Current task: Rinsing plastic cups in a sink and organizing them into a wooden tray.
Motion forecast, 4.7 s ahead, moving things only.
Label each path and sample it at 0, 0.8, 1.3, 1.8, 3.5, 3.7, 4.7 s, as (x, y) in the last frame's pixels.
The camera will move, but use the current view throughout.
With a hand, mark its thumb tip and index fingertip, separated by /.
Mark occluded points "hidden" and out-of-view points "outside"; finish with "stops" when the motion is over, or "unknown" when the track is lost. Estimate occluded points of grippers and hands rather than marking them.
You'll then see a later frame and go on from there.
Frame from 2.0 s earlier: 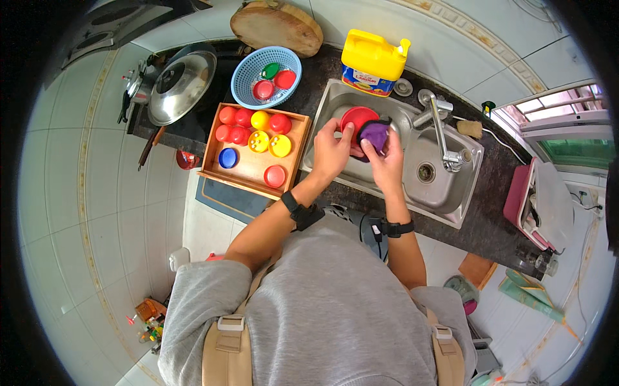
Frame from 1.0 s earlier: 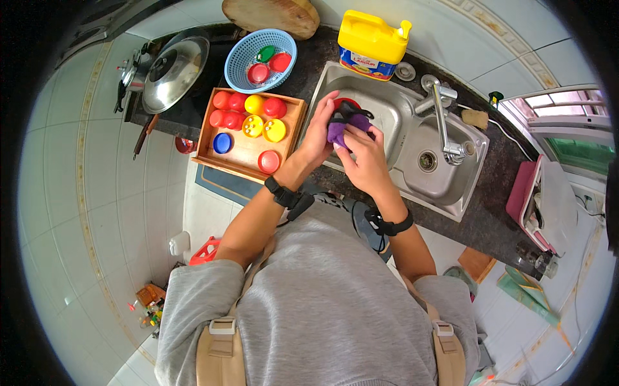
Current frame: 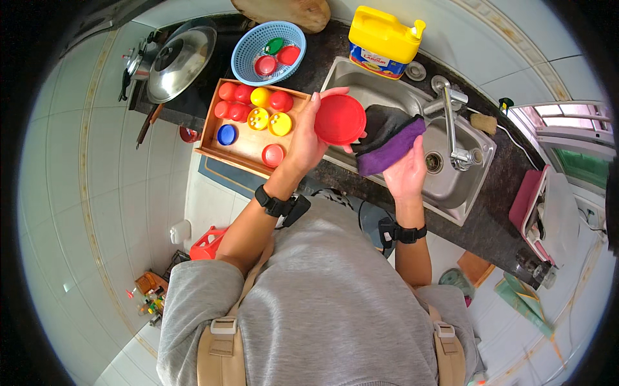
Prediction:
dark red plastic lid: (339, 120) (358, 141) (315, 122) (259, 125) (253, 146) stops
purple and gray cloth: (389, 141) (376, 107) (353, 135) (503, 98) (441, 104) stops
blue plastic lid: (226, 134) (226, 134) (226, 134) (226, 134) (226, 134) (227, 135) (323, 155)
left hand: (312, 91)/(349, 92) (350, 118)/(361, 128) (320, 111)/(324, 105) (266, 122)/(267, 114) (234, 135)/(236, 128) (232, 131)/(233, 124) (341, 139)/(343, 129)
right hand: (422, 136)/(401, 117) (373, 126)/(354, 128) (362, 138)/(346, 137) (513, 108)/(493, 93) (322, 196)/(344, 171) (321, 203)/(350, 190) (375, 250)/(385, 241)

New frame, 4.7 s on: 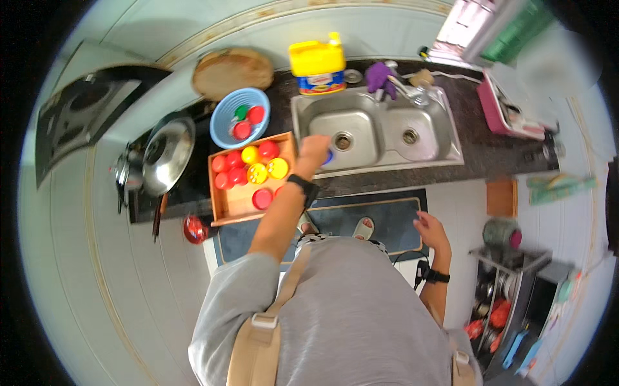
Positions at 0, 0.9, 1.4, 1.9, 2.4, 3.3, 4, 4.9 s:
blue plastic lid: (327, 155) (238, 213) (246, 284) (232, 273) (219, 262) (239, 198) (231, 197) (228, 198)
coral plastic lid: (279, 193) (279, 193) (279, 193) (279, 193) (279, 193) (283, 194) (279, 191) (265, 190)
left hand: (331, 150)/(329, 142) (220, 199)/(252, 189) (236, 267)/(247, 256) (301, 304)/(308, 307) (219, 247)/(236, 245) (243, 198)/(234, 200) (246, 215)/(246, 201) (246, 210)/(244, 202)
right hand: (412, 223)/(416, 212) (258, 190)/(253, 184) (264, 240)/(256, 235) (275, 214)/(273, 207) (267, 225)/(268, 216) (279, 207)/(283, 199) (263, 207)/(264, 193) (253, 121)/(257, 117)

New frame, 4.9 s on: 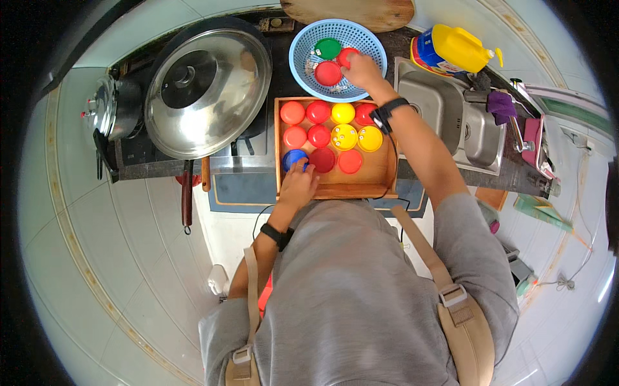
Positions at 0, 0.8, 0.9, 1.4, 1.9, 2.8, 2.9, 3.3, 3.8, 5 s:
red plastic lid: (328, 73) (366, 108) (374, 160) (359, 173) (305, 180) (312, 180) (316, 180) (312, 181) (332, 176) (369, 167)
red plastic lid: (347, 57) (390, 92) (396, 141) (379, 161) stops
left hand: (318, 179)/(312, 167) (341, 184)/(339, 163) (341, 184)/(339, 163) (351, 172)/(347, 167) (298, 173)/(293, 170) (305, 179)/(292, 175) (308, 177)/(295, 175) (304, 172)/(295, 175) (305, 168)/(297, 165) (315, 140)/(296, 128)
right hand: (344, 68)/(347, 62) (374, 89)/(382, 89) (385, 152)/(393, 151) (368, 172)/(369, 164) (362, 175)/(365, 164) (329, 169)/(327, 160) (325, 172)/(324, 166) (315, 183)/(321, 180) (339, 178)/(346, 177) (377, 166)/(378, 155)

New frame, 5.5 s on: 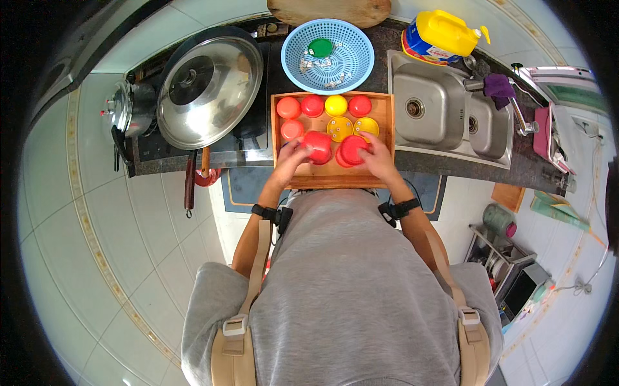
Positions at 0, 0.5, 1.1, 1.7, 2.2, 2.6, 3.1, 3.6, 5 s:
red plastic lid: (354, 150) (337, 144) (357, 149) (371, 149) (367, 138) (318, 129) stops
red plastic cup: (315, 147) (323, 149) (312, 155) (317, 152) (300, 157) (302, 158) (291, 170) (287, 170) (291, 157)
left hand: (307, 146)/(309, 136) (336, 162)/(316, 137) (320, 161)/(304, 143) (322, 165)/(308, 140) (307, 164)/(291, 146) (307, 168)/(291, 150) (294, 176)/(278, 163) (291, 177)/(274, 168) (294, 164)/(278, 151)
right hand: (358, 147)/(358, 137) (337, 149)/(334, 135) (363, 148)/(360, 136) (379, 147)/(380, 140) (375, 138)/(377, 129) (331, 134)/(335, 124) (329, 85)/(333, 76) (330, 86)/(333, 84) (444, 47)/(447, 59)

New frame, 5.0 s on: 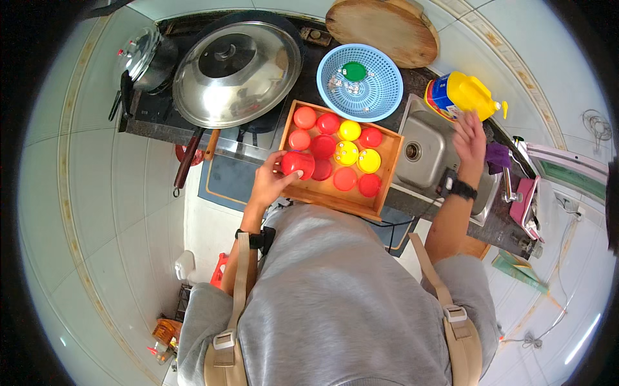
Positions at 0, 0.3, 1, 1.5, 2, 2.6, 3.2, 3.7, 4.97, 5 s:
red plastic cup: (298, 165) (310, 164) (295, 168) (285, 172) (285, 169) (273, 171) (278, 167) (297, 165) (326, 140) (327, 140)
handful of small white dice: hidden hidden (373, 160) (331, 148) (323, 137) (323, 137) (323, 137) (323, 137) hidden hidden
small white dice: hidden hidden hidden (369, 110) (369, 110) hidden hidden (328, 138) hidden hidden
left hand: (299, 173)/(287, 154) (312, 171)/(301, 150) (296, 175)/(285, 156) (287, 178)/(276, 161) (286, 174)/(275, 157) (275, 178)/(263, 163) (280, 174)/(266, 159) (303, 174)/(291, 154) (328, 154)/(323, 129) (328, 154)/(324, 129)
right hand: (472, 114)/(470, 126) (450, 171)/(445, 170) (380, 151)/(368, 148) (336, 148)/(336, 145) (340, 144)/(337, 141) (375, 102)/(376, 97) (370, 104)/(372, 104) (331, 145)/(330, 139) (349, 167)/(348, 164) (349, 168)/(347, 165)

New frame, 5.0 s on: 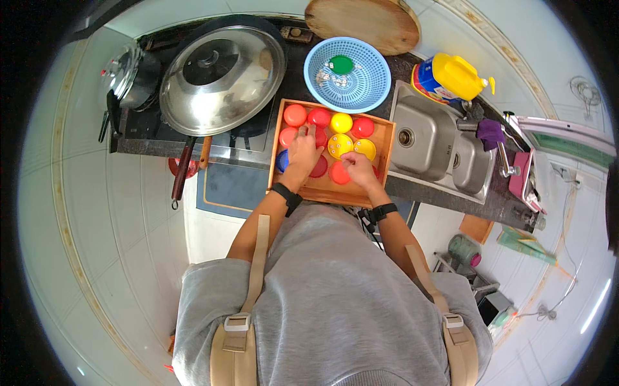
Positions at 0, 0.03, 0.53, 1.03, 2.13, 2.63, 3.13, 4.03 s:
blue plastic lid: (282, 161) (282, 161) (282, 161) (282, 161) (295, 157) stops
handful of small white dice: hidden hidden hidden hidden hidden (338, 81) (333, 85) (365, 101)
left hand: (321, 150)/(313, 126) (321, 150)/(314, 126) (307, 158)/(299, 137) (306, 175)/(299, 170) (310, 163)/(302, 153) (298, 170)/(291, 165) (283, 179)/(279, 175) (283, 170)/(283, 169)
right hand: (344, 160)/(342, 157) (343, 162)/(341, 158) (324, 167)/(328, 162) (321, 176)/(325, 169) (315, 154)/(327, 127) (343, 118)/(345, 111) (334, 95)/(338, 75) (366, 99)/(360, 94)

